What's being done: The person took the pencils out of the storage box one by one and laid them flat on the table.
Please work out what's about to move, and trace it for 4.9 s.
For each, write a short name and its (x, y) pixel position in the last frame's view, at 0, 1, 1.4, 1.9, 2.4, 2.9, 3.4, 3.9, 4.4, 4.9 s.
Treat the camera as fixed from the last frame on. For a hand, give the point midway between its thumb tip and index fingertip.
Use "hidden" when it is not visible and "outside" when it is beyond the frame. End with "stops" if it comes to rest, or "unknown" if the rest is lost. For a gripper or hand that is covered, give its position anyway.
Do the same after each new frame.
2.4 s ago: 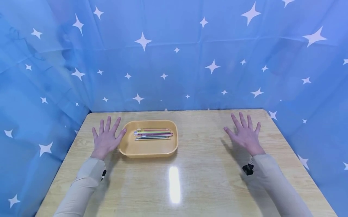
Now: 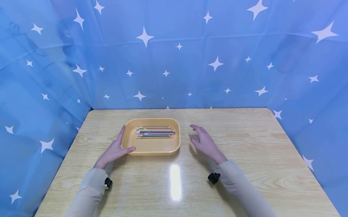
right hand: (195, 131) (171, 132) (162, 135) (159, 137) (156, 138) (158, 140) (158, 140) (157, 142) (156, 140) (156, 134)

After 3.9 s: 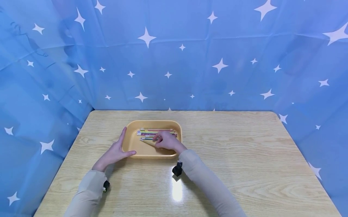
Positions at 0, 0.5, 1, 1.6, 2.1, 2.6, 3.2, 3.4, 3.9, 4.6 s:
yellow pencil: (154, 146) (156, 146) (155, 139) (174, 127) (203, 139) (219, 147) (230, 146) (229, 145) stops
right hand: (158, 144) (157, 143) (157, 137) (178, 123) (206, 135) (223, 140) (233, 140) (232, 140) (233, 139) (219, 136)

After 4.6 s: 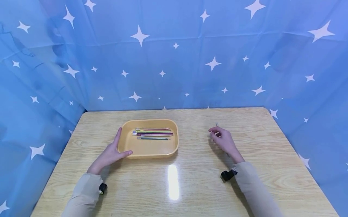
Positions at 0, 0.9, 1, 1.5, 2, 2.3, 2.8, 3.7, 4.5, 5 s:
right hand: (214, 133) (196, 137) (192, 136) (176, 137) (167, 139) (159, 142) (155, 142) (157, 140) (157, 143) (154, 143)

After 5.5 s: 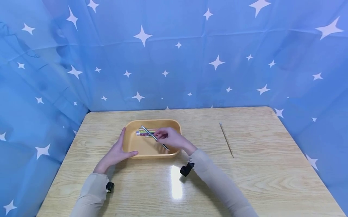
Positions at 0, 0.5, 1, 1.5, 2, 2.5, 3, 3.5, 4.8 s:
teal pencil: (155, 138) (168, 134) (180, 135) (191, 138) (206, 140) (224, 141) (232, 141) stops
right hand: (160, 139) (174, 135) (185, 136) (197, 139) (211, 141) (229, 143) (237, 141) (236, 140) (230, 139)

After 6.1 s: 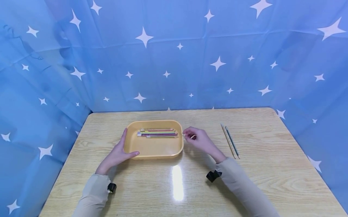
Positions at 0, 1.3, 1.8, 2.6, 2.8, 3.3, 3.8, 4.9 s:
yellow pencil: (162, 137) (162, 137) (160, 137) (160, 141) (160, 143) (159, 145) (159, 147) (159, 139)
right hand: (189, 136) (164, 139) (164, 139) (164, 143) (164, 143) (164, 144) (162, 147) (163, 139)

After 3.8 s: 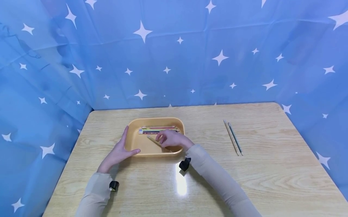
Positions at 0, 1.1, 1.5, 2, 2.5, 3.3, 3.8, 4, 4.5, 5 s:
yellow pencil: (160, 145) (160, 137) (166, 137) (176, 136) (188, 137) (210, 138) (222, 139) (227, 140) (236, 140) (241, 139)
right hand: (164, 145) (164, 137) (169, 136) (180, 135) (192, 136) (214, 137) (227, 137) (231, 138) (242, 136) (245, 136)

